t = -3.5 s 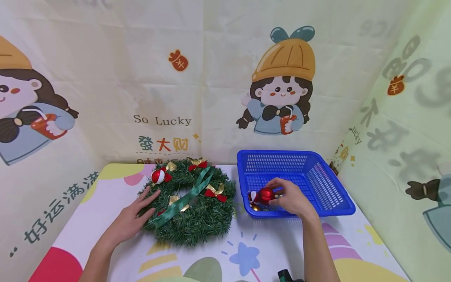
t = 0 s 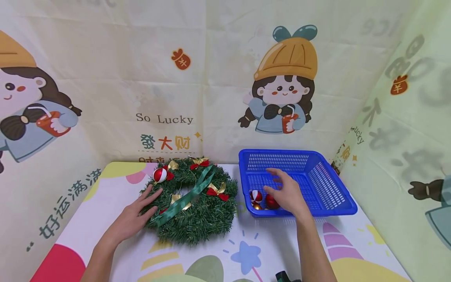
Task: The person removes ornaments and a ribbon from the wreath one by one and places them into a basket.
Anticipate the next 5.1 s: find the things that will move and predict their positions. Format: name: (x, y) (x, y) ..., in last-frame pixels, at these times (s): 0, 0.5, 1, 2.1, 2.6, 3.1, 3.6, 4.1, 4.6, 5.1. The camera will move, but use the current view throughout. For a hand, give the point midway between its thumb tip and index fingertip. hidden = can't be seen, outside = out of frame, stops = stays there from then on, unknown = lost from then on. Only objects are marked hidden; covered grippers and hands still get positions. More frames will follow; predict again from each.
right hand: (266, 180) (259, 174) (245, 174) (206, 171) (189, 170) (174, 170) (165, 173) (159, 174) stops

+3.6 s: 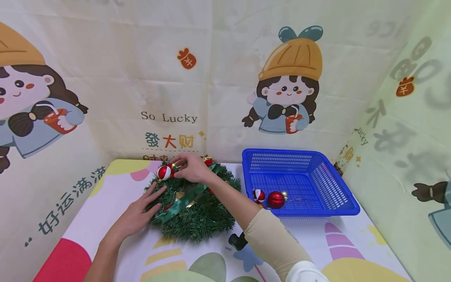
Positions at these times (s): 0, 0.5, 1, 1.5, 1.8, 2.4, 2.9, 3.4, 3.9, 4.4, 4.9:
red and white ball ornament: (164, 172) (164, 172) (165, 173) (165, 173) (165, 173) (168, 170) (172, 169) (178, 169) (186, 170) (197, 172) (209, 177)
right hand: (170, 170) (164, 172) (162, 173) (162, 172) (162, 173) (164, 170) (168, 169) (176, 168) (183, 169) (195, 172) (209, 177)

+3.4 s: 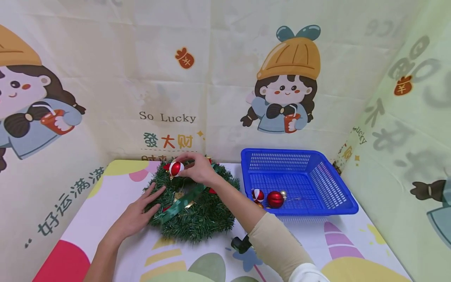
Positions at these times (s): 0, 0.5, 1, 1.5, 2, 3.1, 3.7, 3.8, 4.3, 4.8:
red and white ball ornament: (177, 169) (185, 170) (196, 173) (208, 177) (220, 179) (253, 176) (269, 177) (270, 178) (270, 186) (267, 192)
right hand: (174, 168) (182, 169) (194, 172) (208, 177) (221, 179) (256, 177) (272, 178) (273, 178) (271, 186) (268, 193)

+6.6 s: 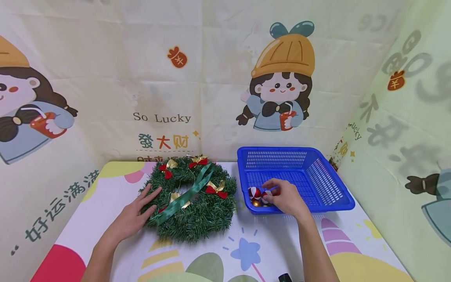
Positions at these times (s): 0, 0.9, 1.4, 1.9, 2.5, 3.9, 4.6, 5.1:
right hand: (264, 195) (262, 188) (250, 176) (232, 167) (216, 160) (208, 165) (206, 170) (207, 169)

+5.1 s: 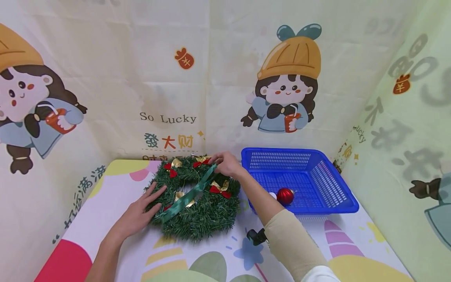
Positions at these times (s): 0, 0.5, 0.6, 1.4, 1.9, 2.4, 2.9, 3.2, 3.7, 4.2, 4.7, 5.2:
green satin ribbon: (191, 194) (191, 194) (192, 193) (196, 190) (204, 186) (217, 176) (234, 167) (241, 162) (260, 151) (280, 148) (286, 152) (290, 156)
right hand: (211, 169) (209, 168) (209, 167) (213, 158) (223, 152) (239, 146) (254, 138) (263, 133) (285, 126) (307, 122) (314, 125) (320, 130)

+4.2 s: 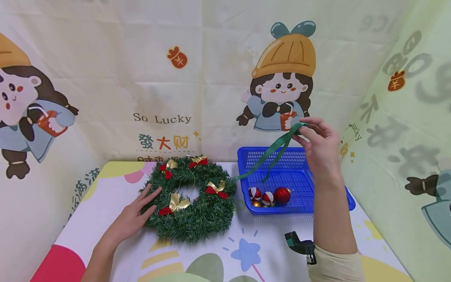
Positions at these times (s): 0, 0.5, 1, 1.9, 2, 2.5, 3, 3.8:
green satin ribbon: (275, 146) (281, 151) (285, 155) (270, 167) (269, 169) (262, 174) (260, 181) hidden
right hand: (302, 120) (309, 123) (315, 128) (288, 145) (286, 148) (276, 161) (268, 174) unknown

